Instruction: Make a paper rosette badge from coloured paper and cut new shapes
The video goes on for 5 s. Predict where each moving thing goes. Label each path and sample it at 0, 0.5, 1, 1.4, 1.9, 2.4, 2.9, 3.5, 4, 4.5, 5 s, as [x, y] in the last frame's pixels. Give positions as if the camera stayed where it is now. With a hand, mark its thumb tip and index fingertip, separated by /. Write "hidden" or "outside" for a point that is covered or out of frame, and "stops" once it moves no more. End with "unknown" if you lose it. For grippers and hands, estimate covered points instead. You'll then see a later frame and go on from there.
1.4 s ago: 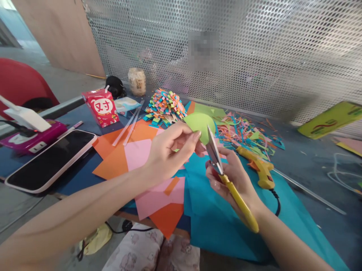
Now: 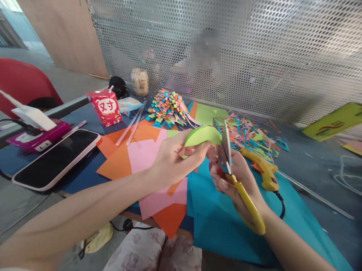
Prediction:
green paper circle cutout: [204, 135] [203, 135] [205, 127] [204, 128] [202, 141] [200, 136] [201, 133] [198, 128] [199, 124] stops
left hand: [212, 143]/[211, 143] [211, 141]/[210, 144] [207, 137]/[199, 147] [207, 138]/[202, 145] [209, 149]/[208, 154] [205, 141]/[205, 151] [204, 139]/[202, 149] [204, 131]/[199, 141] [200, 125]/[190, 140] [197, 123]/[192, 134] [197, 125]/[190, 136]
right hand: [216, 177]/[216, 155] [214, 175]/[215, 156] [211, 183]/[214, 157] [212, 180]/[214, 157] [213, 179]/[213, 156] [215, 177]/[215, 156] [215, 177]/[216, 156] [209, 180]/[213, 158] [207, 184]/[209, 162] [208, 180]/[207, 162] [208, 181]/[207, 160]

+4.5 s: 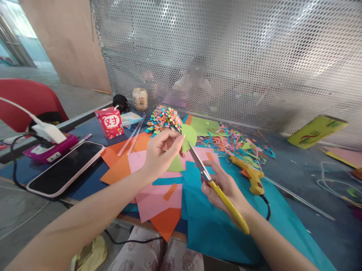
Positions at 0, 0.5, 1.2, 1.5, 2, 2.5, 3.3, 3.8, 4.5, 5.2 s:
green paper circle cutout: [189, 137] [188, 136] [190, 147] [190, 147] [189, 143] [187, 138] [189, 139] [191, 137] [191, 137] [191, 147]
left hand: [185, 137]/[182, 145] [185, 138]/[181, 147] [198, 153]/[193, 156] [199, 152]/[193, 158] [196, 147]/[190, 152] [191, 141]/[182, 152] [193, 142]/[184, 151] [189, 138]/[184, 144] [188, 140]/[185, 145] [198, 152]/[195, 160]
right hand: [198, 184]/[197, 169] [197, 184]/[198, 167] [200, 181]/[199, 165] [201, 181]/[200, 164] [200, 180]/[202, 163] [200, 181]/[201, 164] [201, 178]/[202, 163] [198, 181]/[200, 166] stops

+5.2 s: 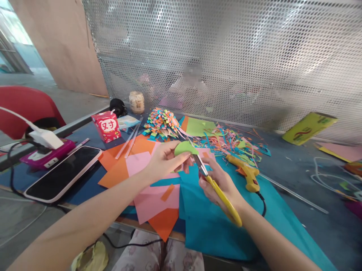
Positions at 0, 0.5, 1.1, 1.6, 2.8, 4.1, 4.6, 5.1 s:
green paper circle cutout: [186, 148] [185, 144] [185, 144] [184, 141] [186, 140] [188, 148] [184, 144] [185, 145]
left hand: [192, 152]/[190, 160] [189, 148]/[185, 153] [186, 147]/[182, 155] [182, 142]/[179, 148] [183, 139]/[180, 144] [189, 149]/[188, 158] [183, 143]/[176, 153] [185, 144]/[177, 154]

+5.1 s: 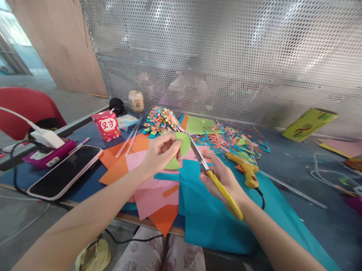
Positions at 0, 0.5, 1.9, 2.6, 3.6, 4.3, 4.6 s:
green paper circle cutout: [183, 142] [184, 140] [183, 140] [186, 142] [190, 149] [184, 142] [188, 146]
left hand: [183, 141]/[176, 151] [185, 139]/[181, 145] [182, 138]/[179, 142] [187, 144]/[181, 143] [190, 146]/[187, 153] [185, 140]/[181, 142] [190, 146]/[182, 147]

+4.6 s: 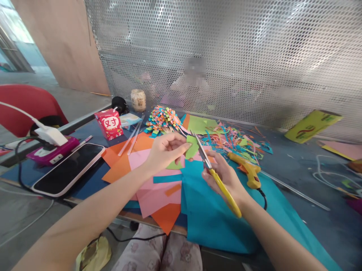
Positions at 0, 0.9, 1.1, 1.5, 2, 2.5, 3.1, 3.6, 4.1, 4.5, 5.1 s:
left hand: [194, 146]/[186, 146] [188, 141]/[185, 141] [188, 141]/[186, 140] [186, 138]/[186, 138] [188, 141]/[187, 140] [195, 145]/[188, 147] [193, 143]/[188, 144] [191, 143]/[188, 143] [188, 142]/[187, 142] [185, 137]/[185, 138] [185, 137]/[188, 136]

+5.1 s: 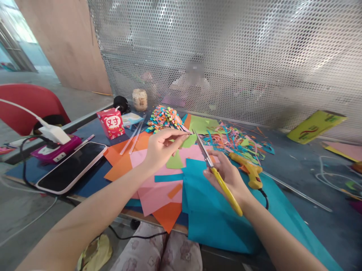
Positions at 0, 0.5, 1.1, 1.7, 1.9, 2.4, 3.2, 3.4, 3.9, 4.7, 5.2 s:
green paper circle cutout: [189, 140] [190, 143] [190, 147] [188, 147] [188, 146] [194, 151] [191, 146] [189, 142] [189, 144] [190, 146] [183, 136]
left hand: [187, 136]/[189, 136] [191, 141]/[189, 138] [193, 144]/[189, 145] [192, 143]/[188, 144] [192, 143]/[189, 144] [194, 146]/[191, 147] [192, 143]/[189, 143] [189, 140]/[188, 139] [188, 141]/[188, 140] [191, 142]/[189, 142] [186, 134]/[185, 132]
right hand: [201, 171]/[204, 157] [201, 170]/[203, 158] [199, 173]/[202, 157] [200, 171]/[202, 158] [200, 171]/[203, 158] [198, 173]/[202, 159] [201, 172]/[204, 157] [201, 171]/[205, 157] [200, 170]/[202, 159] [201, 170]/[203, 159] [202, 166]/[212, 157]

